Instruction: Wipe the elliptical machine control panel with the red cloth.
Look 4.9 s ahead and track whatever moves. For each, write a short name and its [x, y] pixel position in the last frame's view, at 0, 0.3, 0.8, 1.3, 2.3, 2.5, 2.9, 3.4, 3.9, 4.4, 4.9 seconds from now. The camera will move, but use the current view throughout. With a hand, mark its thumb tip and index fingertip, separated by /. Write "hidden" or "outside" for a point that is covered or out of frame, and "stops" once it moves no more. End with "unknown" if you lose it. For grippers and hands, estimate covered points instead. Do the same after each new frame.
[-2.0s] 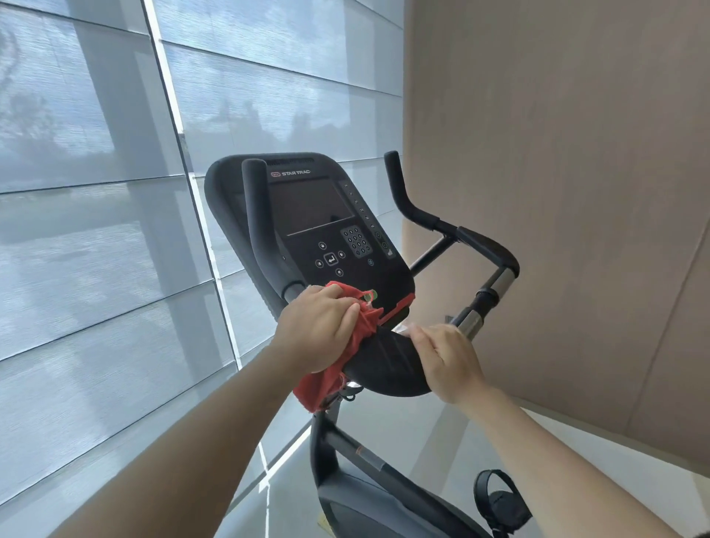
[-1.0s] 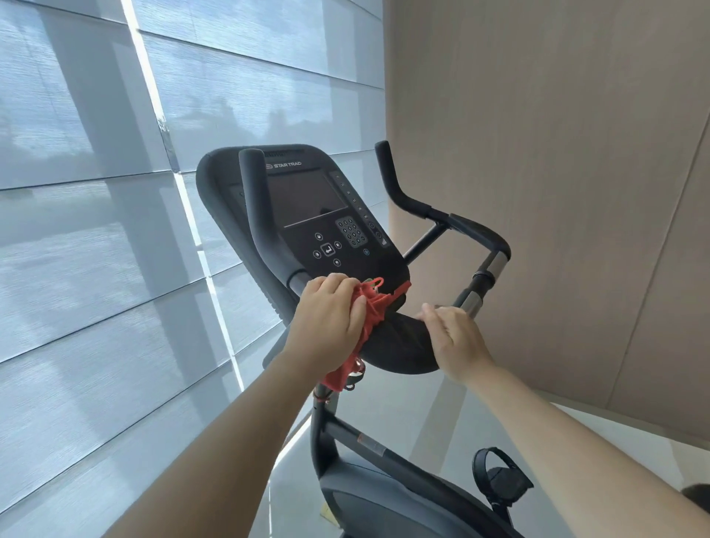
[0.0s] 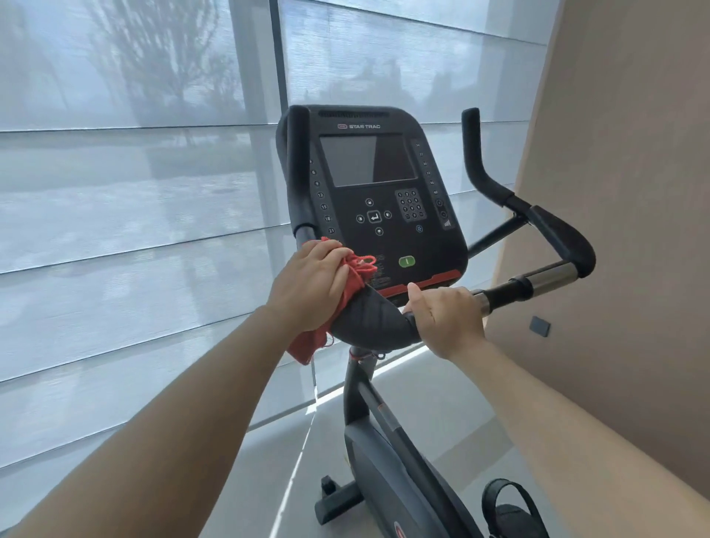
red cloth: [338, 291] [344, 287] [347, 276] [349, 275] [348, 286] [364, 291] [364, 287] [376, 302] [372, 294] [371, 293] [375, 316]
left hand: [344, 260]/[350, 249] [344, 255]/[350, 251] [340, 269]/[346, 257] [339, 269]/[347, 257] [350, 259]/[350, 246] [367, 289]/[363, 267] [365, 275]/[359, 259] [381, 296]/[375, 276] [379, 279]/[367, 260] [373, 271]/[365, 257] [370, 314]/[375, 271]
right hand: [415, 284]/[418, 316] [417, 283]/[425, 321] [425, 296]/[423, 315] [430, 298]/[423, 313] [443, 290]/[454, 311] stops

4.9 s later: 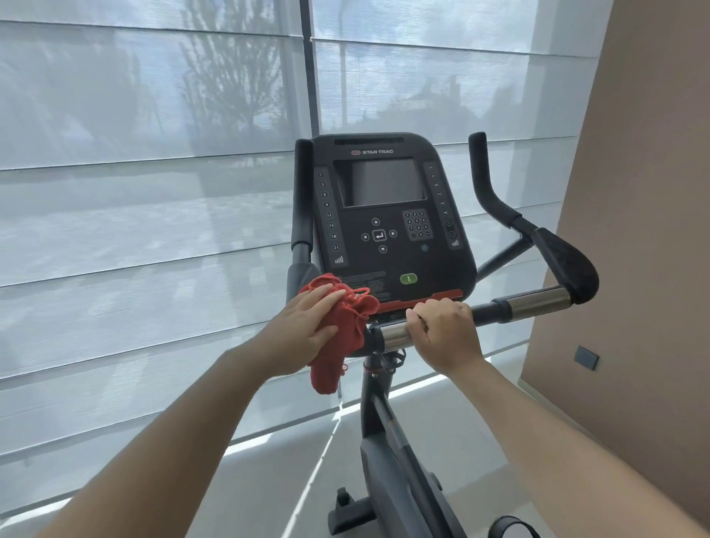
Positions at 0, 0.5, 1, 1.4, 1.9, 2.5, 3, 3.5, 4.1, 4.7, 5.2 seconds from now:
red cloth: [341, 325] [340, 312] [326, 311] [312, 275] [313, 279] [319, 313] [321, 299] [322, 307] [330, 300] [355, 309] [358, 313]
left hand: [335, 323]/[345, 285] [337, 288]/[338, 277] [315, 289]/[316, 276] [299, 254]/[295, 242] [304, 267]/[295, 248] [311, 305]/[297, 285] [306, 273]/[303, 263] [318, 290]/[319, 277] [339, 271]/[338, 274] [359, 291]/[362, 290] [370, 301]/[370, 311]
right hand: [412, 310]/[425, 333] [412, 310]/[424, 333] [398, 302]/[408, 322] [386, 301]/[389, 309] [385, 303]/[388, 311] [392, 310]/[394, 322] [422, 300]/[434, 322] [430, 300]/[442, 321] [450, 296]/[456, 319] [446, 299]/[456, 324] [442, 302]/[454, 325]

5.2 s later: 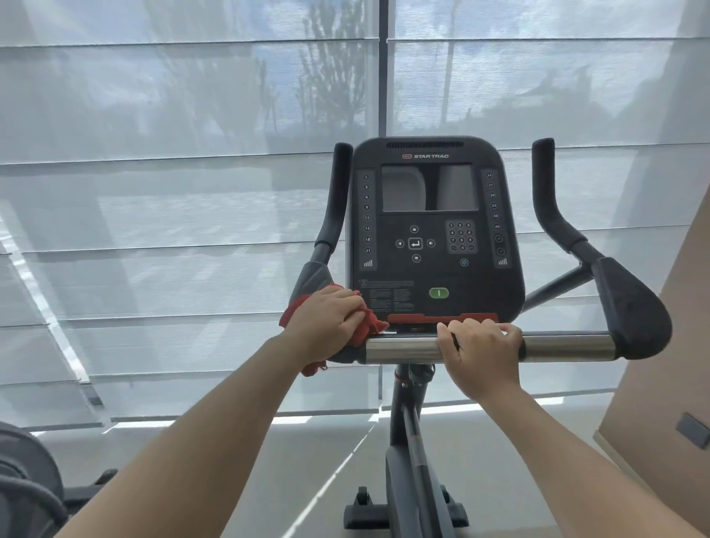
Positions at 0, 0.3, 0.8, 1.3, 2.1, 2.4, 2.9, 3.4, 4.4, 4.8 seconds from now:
red cloth: [349, 319] [350, 323] [343, 329] [377, 333] [407, 341] [451, 340] [431, 348] [422, 348] [378, 344] [328, 312]
left hand: [362, 309]/[364, 320] [353, 330]/[360, 326] [384, 316]/[384, 317] [373, 320]/[379, 315] [402, 321]/[389, 329] [448, 320]/[437, 332] [428, 354]/[422, 320] [422, 360]/[412, 316] [367, 339]/[376, 306] [318, 319]/[323, 300]
right hand: [443, 324]/[456, 352] [444, 325]/[458, 352] [448, 321]/[457, 350] [474, 319]/[487, 348] [514, 317]/[520, 342] [516, 318]/[519, 342] [513, 322]/[521, 350] [512, 324]/[517, 349] [517, 320]/[519, 346] [512, 319]/[517, 346]

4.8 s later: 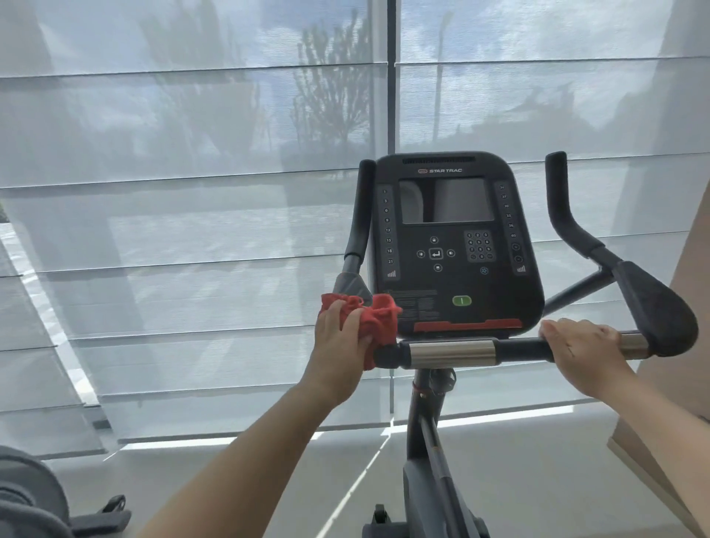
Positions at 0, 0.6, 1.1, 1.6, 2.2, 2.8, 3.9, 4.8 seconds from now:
red cloth: [372, 319] [377, 331] [375, 328] [506, 344] [524, 340] [520, 349] [533, 353] [576, 347]
left hand: [363, 327]/[365, 308] [390, 341]/[386, 318] [391, 334]/[391, 329] [533, 334]/[522, 328] [531, 349]/[511, 332] [517, 363]/[522, 328] [535, 360]/[531, 329] [595, 367]/[569, 327]
right hand: [550, 321]/[553, 348] [549, 320]/[556, 349] [552, 321]/[553, 345] [567, 319]/[569, 348] [616, 325]/[603, 346] [612, 327]/[602, 346] [608, 319]/[596, 344] [656, 319]/[616, 327]

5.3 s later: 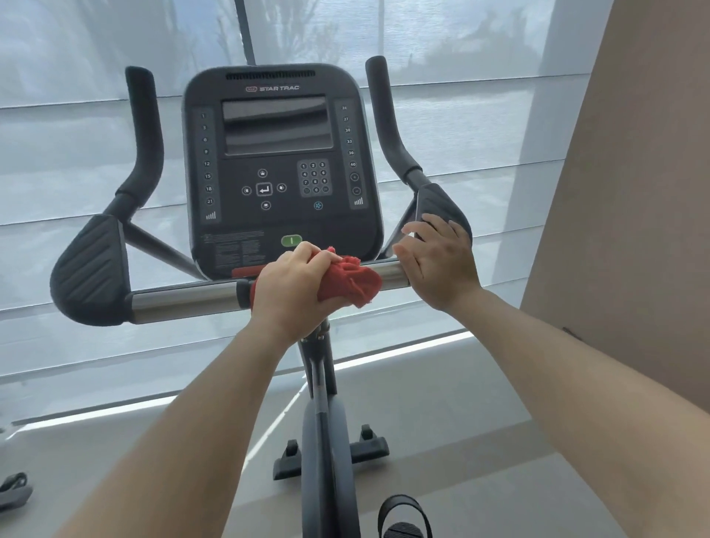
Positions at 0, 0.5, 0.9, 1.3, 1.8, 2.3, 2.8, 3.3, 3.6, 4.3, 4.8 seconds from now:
red cloth: [342, 282] [339, 282] [342, 275] [392, 271] [364, 279] [372, 274] [392, 272] [362, 280] [364, 281] [394, 276] [384, 276]
left hand: [354, 298]/[336, 261] [351, 302]/[332, 262] [367, 285]/[339, 260] [413, 265]/[390, 258] [373, 286]/[359, 257] [371, 270]/[355, 243] [398, 252]/[380, 246] [353, 289]/[350, 253] [360, 297]/[356, 256] [412, 280]/[388, 250] [390, 297]/[386, 253]
right hand: [400, 242]/[403, 256] [406, 249]/[398, 255] [415, 235]/[405, 235] [427, 223]/[413, 231] [422, 226]/[409, 239] [424, 226]/[407, 242] [423, 226]/[409, 238] [426, 223]/[408, 238] [424, 225]/[407, 238] stops

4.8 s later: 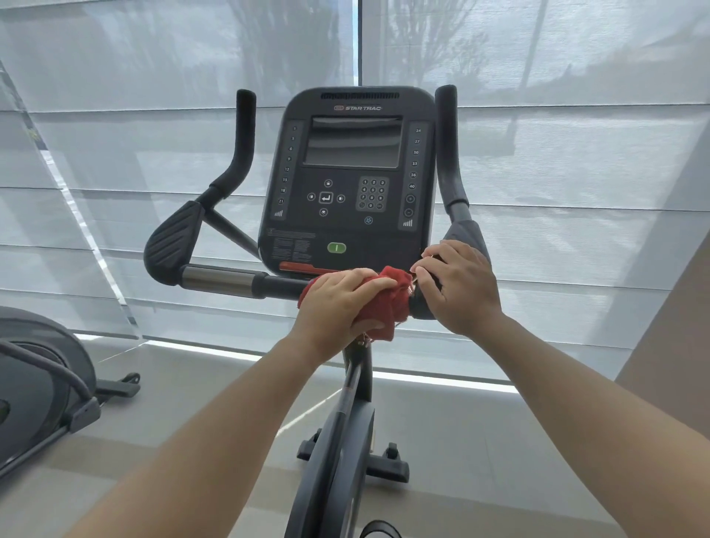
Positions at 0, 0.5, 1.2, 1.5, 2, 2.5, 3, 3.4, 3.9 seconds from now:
red cloth: [379, 301] [365, 300] [345, 297] [341, 295] [394, 305] [386, 303] [407, 308] [406, 294] [445, 279]
left hand: [381, 322]/[387, 280] [375, 313]/[368, 276] [331, 268]/[332, 274] [322, 268]/[323, 277] [382, 265]/[377, 280] [367, 267]/[366, 280] [399, 285]/[399, 283] [398, 270]/[398, 271] [437, 262]/[418, 255]
right hand: [423, 265]/[415, 273] [422, 265]/[416, 274] [421, 268]/[415, 276] [423, 267]/[414, 276] [447, 237]/[425, 246] [446, 235]/[422, 252] [442, 242]/[422, 257] [456, 234]/[422, 253] [453, 201]/[416, 222]

